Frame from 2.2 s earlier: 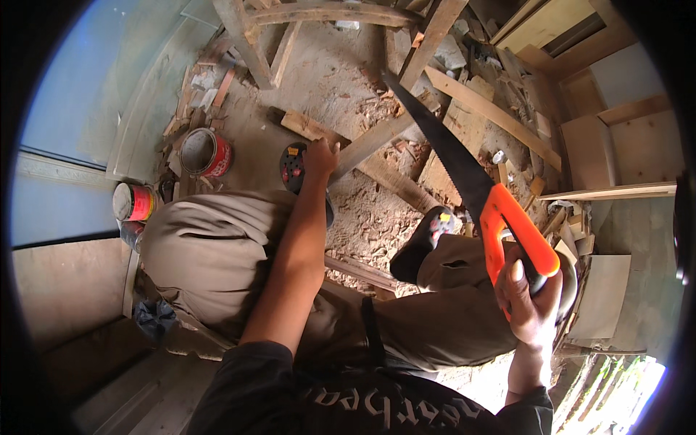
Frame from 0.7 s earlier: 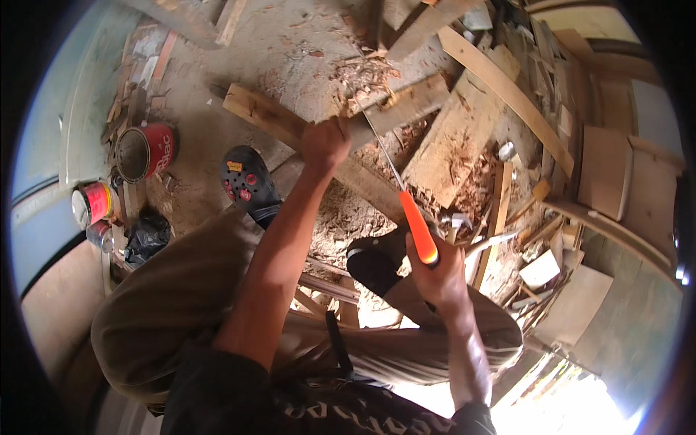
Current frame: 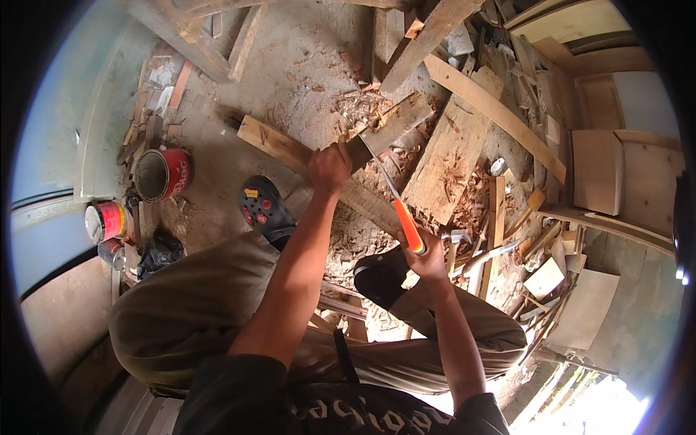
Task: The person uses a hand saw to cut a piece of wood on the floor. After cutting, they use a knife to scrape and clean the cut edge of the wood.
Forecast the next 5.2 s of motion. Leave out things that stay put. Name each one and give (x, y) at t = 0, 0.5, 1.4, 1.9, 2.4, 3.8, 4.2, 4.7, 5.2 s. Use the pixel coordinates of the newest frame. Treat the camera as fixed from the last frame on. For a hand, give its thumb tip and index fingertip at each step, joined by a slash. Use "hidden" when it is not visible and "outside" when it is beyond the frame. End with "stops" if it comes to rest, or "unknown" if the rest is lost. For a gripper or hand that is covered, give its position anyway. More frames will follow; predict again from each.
hand saw with orange handle: (396, 196) (378, 169) (377, 191) (374, 202) (383, 194) (389, 230) (394, 225) (395, 226) (396, 237)
weathered wooden plank with splintered end: (346, 158) (343, 168) (337, 151) (332, 165) (337, 169) (324, 175) stops
left hand: (343, 139)/(338, 156) (344, 142)/(340, 159) (343, 171)/(336, 134) (353, 170)/(339, 146) (349, 140)/(341, 160) (345, 142)/(337, 161) stops
right hand: (402, 240)/(406, 233) (388, 215)/(402, 216) (376, 220)/(385, 223) (366, 237)/(372, 241) (385, 237)/(390, 247) (390, 281)/(397, 290) (401, 292)/(420, 272) (392, 286)/(414, 273) (404, 287)/(412, 290)

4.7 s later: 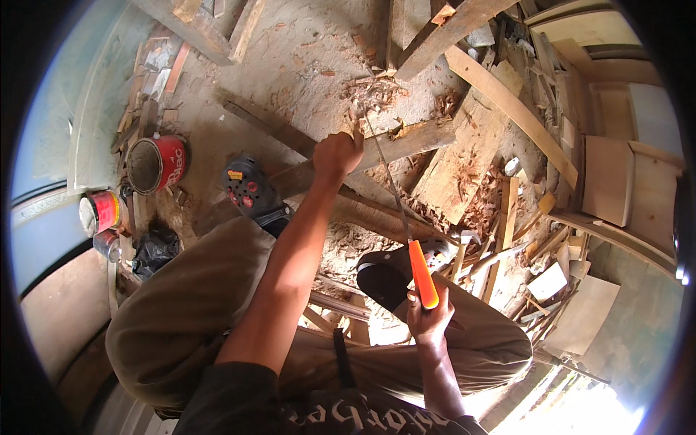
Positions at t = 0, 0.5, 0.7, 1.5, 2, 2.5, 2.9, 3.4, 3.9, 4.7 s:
hand saw with orange handle: (408, 228) (409, 241) (408, 213) (373, 177) (398, 200) (392, 196) (380, 223) (380, 230) (389, 235) (387, 241)
weathered wooden plank with splintered end: (332, 165) (329, 166) (333, 159) (320, 130) (316, 151) (302, 160) (310, 155) (310, 165) (311, 170) (326, 166)
left hand: (358, 131)/(345, 150) (354, 131)/(342, 150) (352, 126)/(344, 143) (325, 104)/(319, 120) (357, 117)/(342, 130) (350, 118)/(336, 136) (350, 116)/(339, 132) (356, 132)/(345, 146) (359, 138)/(347, 152) (360, 136)/(345, 150)
right hand: (402, 293)/(425, 280) (415, 296)/(423, 299) (412, 267)/(419, 266) (367, 234)/(379, 219) (390, 241)/(392, 249) (388, 242)/(396, 260) (365, 268)/(372, 275) (365, 277)/(371, 288) (378, 282)/(382, 293) (373, 288)/(377, 297)

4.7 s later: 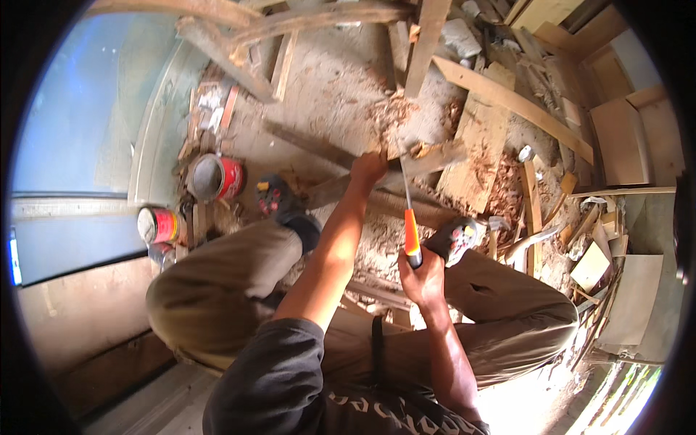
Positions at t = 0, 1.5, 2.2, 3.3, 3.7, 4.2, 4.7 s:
hand saw with orange handle: (410, 211) (415, 194) (411, 184) (435, 254) (434, 253) (439, 271) (452, 262)
weathered wooden plank with splintered end: (362, 178) (361, 191) (363, 191) (365, 193) (365, 190) stops
left hand: (385, 149)/(377, 165) (387, 163)/(382, 182) (388, 163)/(383, 179) (386, 163)/(382, 178) (386, 160)/(382, 175) (387, 163)/(381, 175) (384, 157)/(377, 172)
right hand: (403, 252)/(409, 265) (415, 226)/(420, 230) (414, 217)/(420, 227) (435, 308)/(438, 312) (436, 308)/(440, 313) (443, 329)/(445, 332) (453, 326)/(457, 331)

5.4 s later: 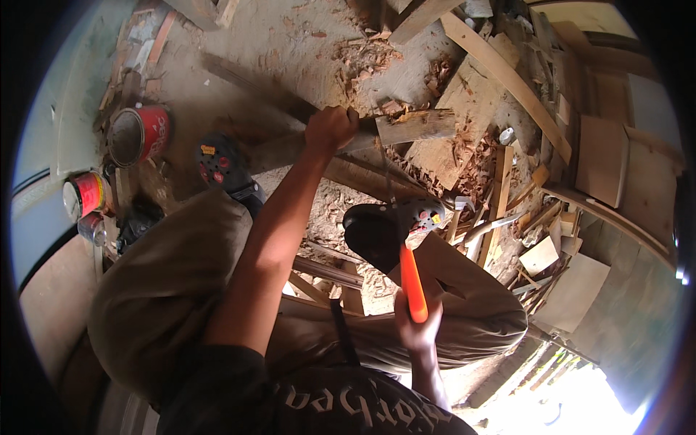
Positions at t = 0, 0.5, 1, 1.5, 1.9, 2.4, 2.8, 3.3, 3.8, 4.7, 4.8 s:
hand saw with orange handle: (401, 234) (396, 209) (399, 237) (407, 241) (402, 252) (395, 216) (389, 211) (376, 208) (387, 206) stops
weathered wooden plank with splintered end: (319, 141) (317, 144) (320, 144) (327, 150) (323, 152) (323, 164) (326, 152) (320, 135) (319, 140) (318, 160) (319, 159)
left hand: (352, 111)/(342, 124) (350, 111)/(341, 127) (354, 112)/(343, 125) (362, 123)/(352, 137) (356, 123)/(345, 138) (360, 137)/(348, 149) (370, 142)/(350, 140) (350, 151)/(340, 120) (353, 146)/(346, 125) (356, 164)/(351, 148) (354, 163)/(350, 148)
right hand: (400, 292)/(401, 296) (396, 272)/(400, 280) (395, 300)/(397, 307) (404, 308)/(401, 311) (398, 318)/(401, 298) (388, 269)/(390, 271) (380, 253)/(382, 254) (368, 265)/(372, 259) (376, 247)/(380, 256) (381, 257)/(382, 269) (375, 257)/(377, 268)

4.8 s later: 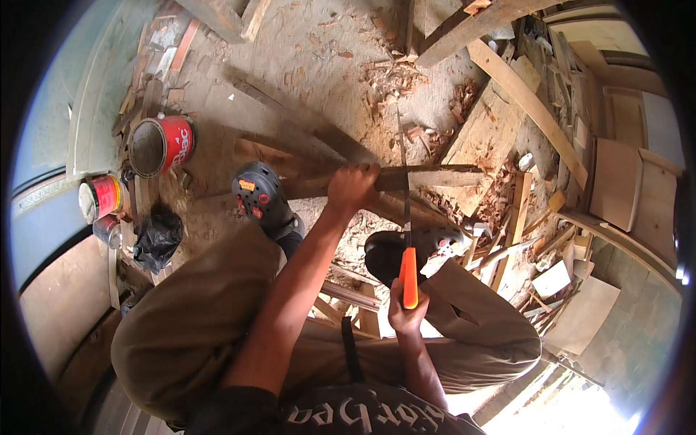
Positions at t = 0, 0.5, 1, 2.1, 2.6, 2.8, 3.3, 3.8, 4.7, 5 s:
hand saw with orange handle: (408, 231) (408, 233) (405, 232) (434, 242) (416, 251) (415, 253) (422, 255) (416, 250) (415, 237) (411, 222)
weathered wooden plank with splintered end: (341, 183) (342, 184) (345, 168) (349, 171) (353, 173) (350, 177) (351, 181) (348, 184) (350, 186) (347, 191)
left hand: (376, 188)/(372, 172) (376, 189)/(372, 172) (382, 181)/(375, 157) (381, 187)/(369, 152) (396, 165)/(378, 158) (393, 168)/(375, 161) (396, 171)/(377, 164) (397, 173)/(375, 170) (390, 170)/(375, 171) (383, 167)/(375, 176)
right hand: (394, 283)/(396, 293) (393, 287)/(393, 293) (391, 266)/(393, 279) (419, 282)/(418, 289) (409, 288)/(411, 294) (408, 293)/(409, 298) (411, 305)/(411, 311) (410, 306)/(413, 314) (411, 290)/(412, 297) (405, 286)/(408, 292)

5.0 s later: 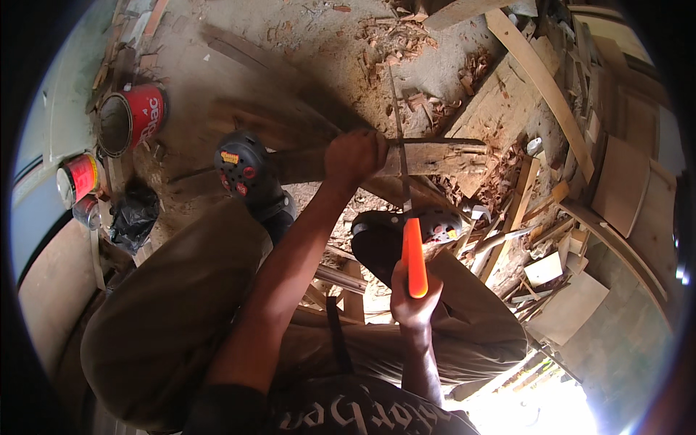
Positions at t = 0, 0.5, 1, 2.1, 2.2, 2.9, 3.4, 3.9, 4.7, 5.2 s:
hand saw with orange handle: (408, 204) (415, 219) (415, 252) (418, 262) (419, 253) (414, 245) (413, 238) (408, 163) (426, 231) (427, 206)
weathered wooden plank with splintered end: (337, 162) (338, 162) (339, 163) (339, 170) (339, 165) (341, 161) (336, 163) (338, 140) (330, 132) (331, 136)
left hand: (380, 138)/(371, 146) (381, 137)/(371, 145) (378, 136)/(369, 145) (381, 140)/(371, 150) (386, 140)/(374, 149) (382, 139)/(371, 149) (378, 139)/(366, 147) (382, 130)/(368, 134) (376, 99)/(361, 119) (372, 91)/(361, 114)
right hand: (395, 276)/(398, 283) (410, 286)/(412, 283) (413, 306)/(412, 311) (411, 303)/(412, 290) (412, 296)/(413, 284) (407, 297)/(410, 291) (408, 295)/(411, 288) (393, 206)/(398, 207) (426, 300)/(425, 303) (427, 275)/(427, 274)

